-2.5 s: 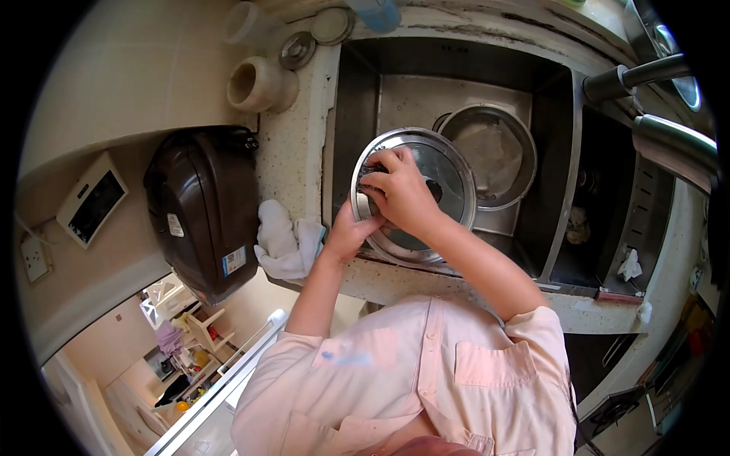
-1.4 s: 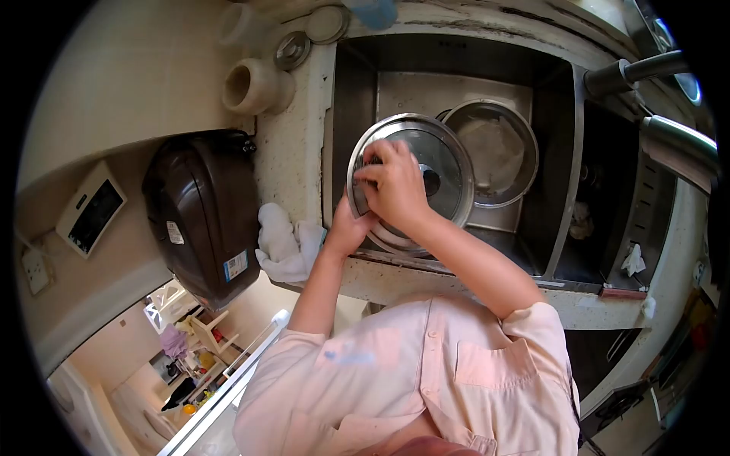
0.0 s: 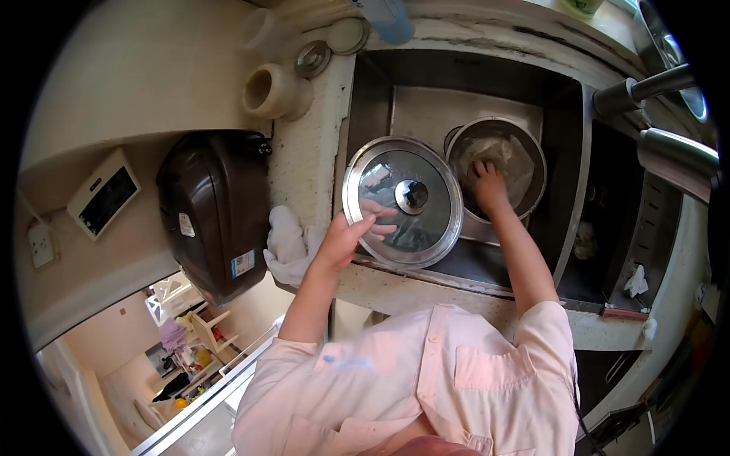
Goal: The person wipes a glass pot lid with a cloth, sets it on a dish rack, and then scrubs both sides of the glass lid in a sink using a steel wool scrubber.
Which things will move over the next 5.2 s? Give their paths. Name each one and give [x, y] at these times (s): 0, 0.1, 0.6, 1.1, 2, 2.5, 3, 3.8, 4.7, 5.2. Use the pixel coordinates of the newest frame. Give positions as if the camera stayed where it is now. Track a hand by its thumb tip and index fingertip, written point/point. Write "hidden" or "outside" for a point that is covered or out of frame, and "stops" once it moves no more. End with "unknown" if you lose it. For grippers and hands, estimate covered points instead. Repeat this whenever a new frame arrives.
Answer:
glass pot lid with steel rim: [403, 202] [403, 206] [423, 217] [421, 207] [412, 209] [413, 217] [414, 214] [418, 201] [412, 192] [405, 192]
steel wool scrubber: [478, 172] [493, 164] [419, 159] [404, 160] [377, 175] [393, 161] [411, 153] [367, 186] hidden hidden
left hand: [372, 217]/[379, 202] [373, 218]/[375, 198] [390, 235]/[388, 203] [389, 228]/[386, 198] [375, 228]/[383, 209] [378, 232]/[388, 215] [380, 229]/[381, 204] [391, 212]/[388, 179] [390, 209]/[379, 167] [369, 203]/[363, 176]
right hand: [476, 177]/[478, 164] [479, 174]/[478, 162] [412, 188]/[398, 167] [405, 187]/[391, 172] [386, 190]/[367, 178] [400, 179]/[381, 168] [410, 170]/[392, 159] [393, 181]/[392, 172] [380, 172]/[382, 156] [458, 122]/[460, 117]

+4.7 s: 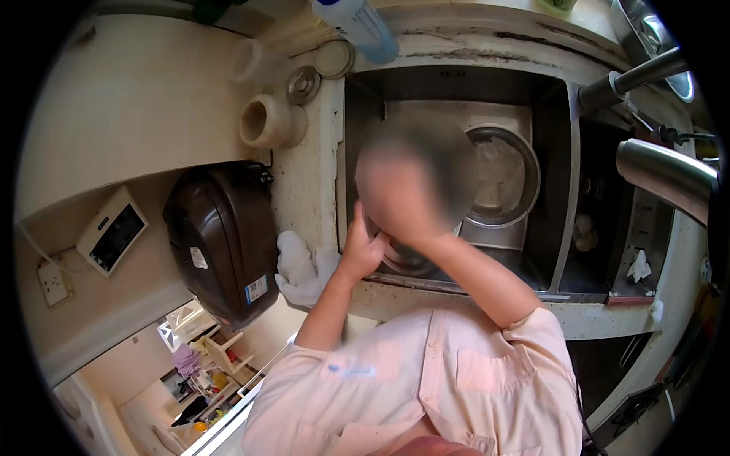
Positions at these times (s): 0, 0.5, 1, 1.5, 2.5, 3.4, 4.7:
glass pot lid with steel rim: [411, 210] [405, 210] [410, 208] [417, 214] [415, 223] [402, 285] [394, 287]
steel wool scrubber: hidden hidden [464, 155] [387, 188] [383, 188] [375, 245] [366, 246]
left hand: [392, 227]/[378, 189] [372, 224]/[364, 198] [370, 209]/[374, 197] [386, 221]/[380, 199] [384, 231]/[375, 207] [362, 291]/[363, 278] [366, 290]/[372, 293]
right hand: [379, 193]/[379, 178] [449, 135]/[451, 130] [458, 157]/[463, 145] [390, 202]/[380, 189] [384, 204]/[374, 195] [374, 256]/[369, 245] [372, 259]/[363, 250]

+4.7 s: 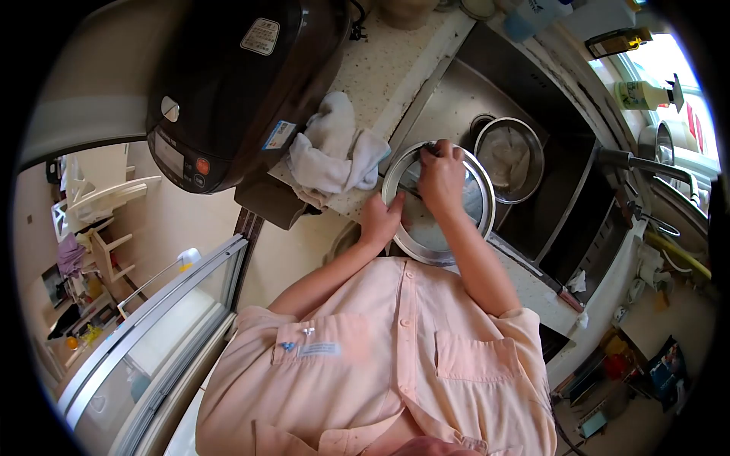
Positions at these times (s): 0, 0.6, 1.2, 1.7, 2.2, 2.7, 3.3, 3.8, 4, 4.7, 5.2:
glass pot lid with steel rim: [438, 204] [438, 203] [439, 203] [439, 203] [439, 208] [458, 150] [569, 279] [564, 281] stops
steel wool scrubber: [430, 153] [430, 152] [413, 164] [425, 155] [442, 184] [435, 109] [587, 259] [577, 263] [576, 268] stops
left hand: [404, 197]/[403, 204] [404, 196]/[401, 204] [403, 193]/[403, 198] [402, 194]/[401, 199] [400, 196]/[404, 203] [402, 137]/[404, 150] [568, 262]/[562, 269] [555, 270]/[542, 275] [551, 278]/[536, 289] [524, 289]/[514, 290] [522, 298]/[515, 295]
right hand: [428, 168]/[422, 155] [427, 165]/[417, 153] [414, 172]/[404, 163] [418, 167]/[413, 157] [443, 219]/[458, 188] [536, 328]/[542, 324] [488, 357]/[485, 356] [515, 357]/[511, 353] [502, 354]/[501, 350] [465, 350]/[464, 344] [463, 352]/[461, 345]

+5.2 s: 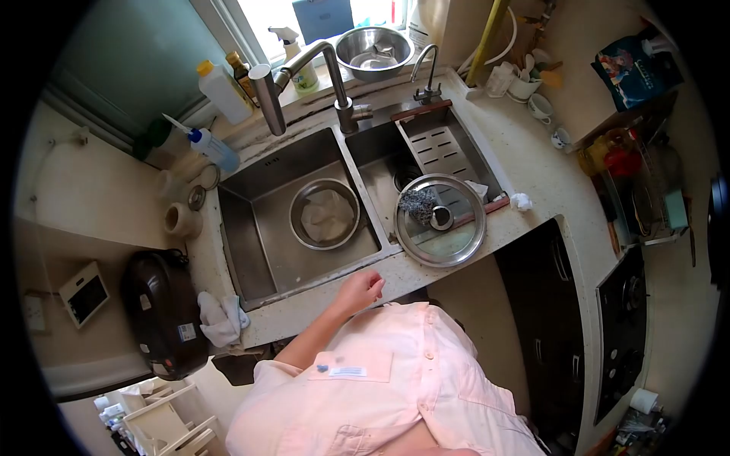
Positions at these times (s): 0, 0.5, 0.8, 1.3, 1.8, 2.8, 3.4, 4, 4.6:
steel wool scrubber: [419, 204] [419, 204] [419, 204] [419, 204] [419, 204] [419, 204] [424, 189] [405, 216] [412, 195]
left hand: [383, 283]/[380, 286] [380, 281]/[378, 285] [380, 277]/[378, 281] [375, 253]/[373, 256] [386, 246]/[384, 249] [414, 198]/[404, 184] [395, 227]/[391, 215] [398, 233]/[394, 215] [399, 233]/[393, 217]
right hand: [468, 347]/[464, 344] [467, 350]/[463, 348] [468, 355]/[463, 353] [473, 359]/[468, 359] [465, 347]/[471, 346] [458, 247]/[465, 229] [425, 199]/[427, 184] [412, 224]/[407, 212] [414, 206]/[409, 201]

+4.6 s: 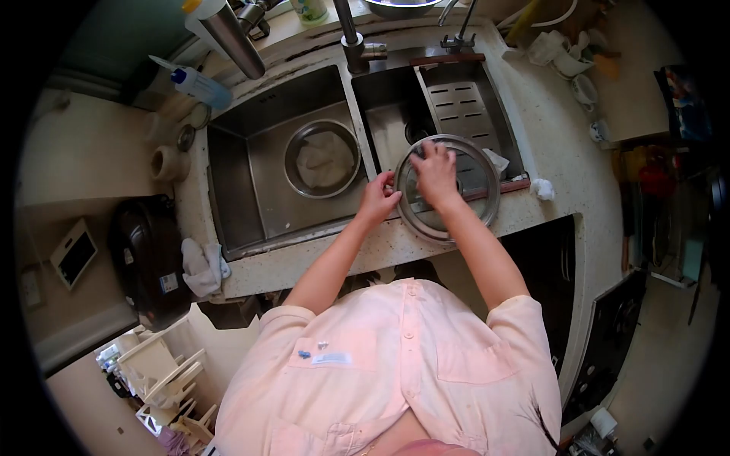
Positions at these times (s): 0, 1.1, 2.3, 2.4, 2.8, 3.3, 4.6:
glass pot lid with steel rim: [447, 189] [449, 191] [329, 206] [318, 206] [304, 213] [297, 220] [289, 218]
steel wool scrubber: [421, 155] [474, 193] [301, 162] [266, 207] [264, 189] [251, 219] [256, 200]
left hand: [398, 195]/[395, 176] [407, 159]/[400, 159] [285, 220]/[294, 219] [276, 222]/[285, 221] [262, 229]/[271, 228] [255, 232]/[262, 230] [248, 231]/[255, 229]
right hand: [420, 170]/[415, 163] [479, 193]/[482, 184] [296, 173]/[294, 171] [264, 217]/[259, 211] [257, 199]/[253, 195] [250, 228]/[240, 226] [247, 208]/[242, 201]

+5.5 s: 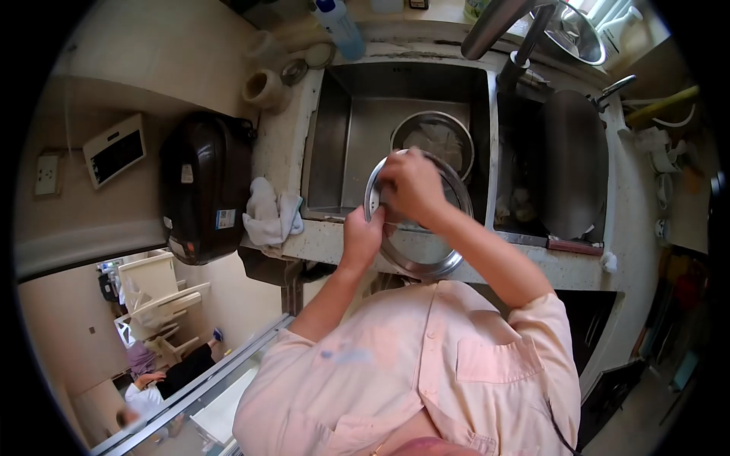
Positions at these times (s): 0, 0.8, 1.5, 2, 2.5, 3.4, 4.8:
glass pot lid with steel rim: [419, 213] [422, 212] [395, 193] [411, 213] [413, 217] [404, 208] [383, 188]
steel wool scrubber: [390, 182] [378, 189] [447, 171] [442, 165] [371, 183] [365, 182] [397, 148]
left hand: [381, 207]/[387, 212] [384, 205]/[390, 207] [352, 202]/[363, 201] [376, 229]/[386, 202] [385, 243]/[392, 211] [375, 240]/[383, 214] [366, 229]/[359, 195]
right hand: [389, 186]/[384, 180] [377, 190]/[376, 185] [442, 170]/[442, 162] [439, 166]/[444, 153] [373, 189]/[371, 180] [370, 202]/[361, 195] [393, 150]/[397, 145]

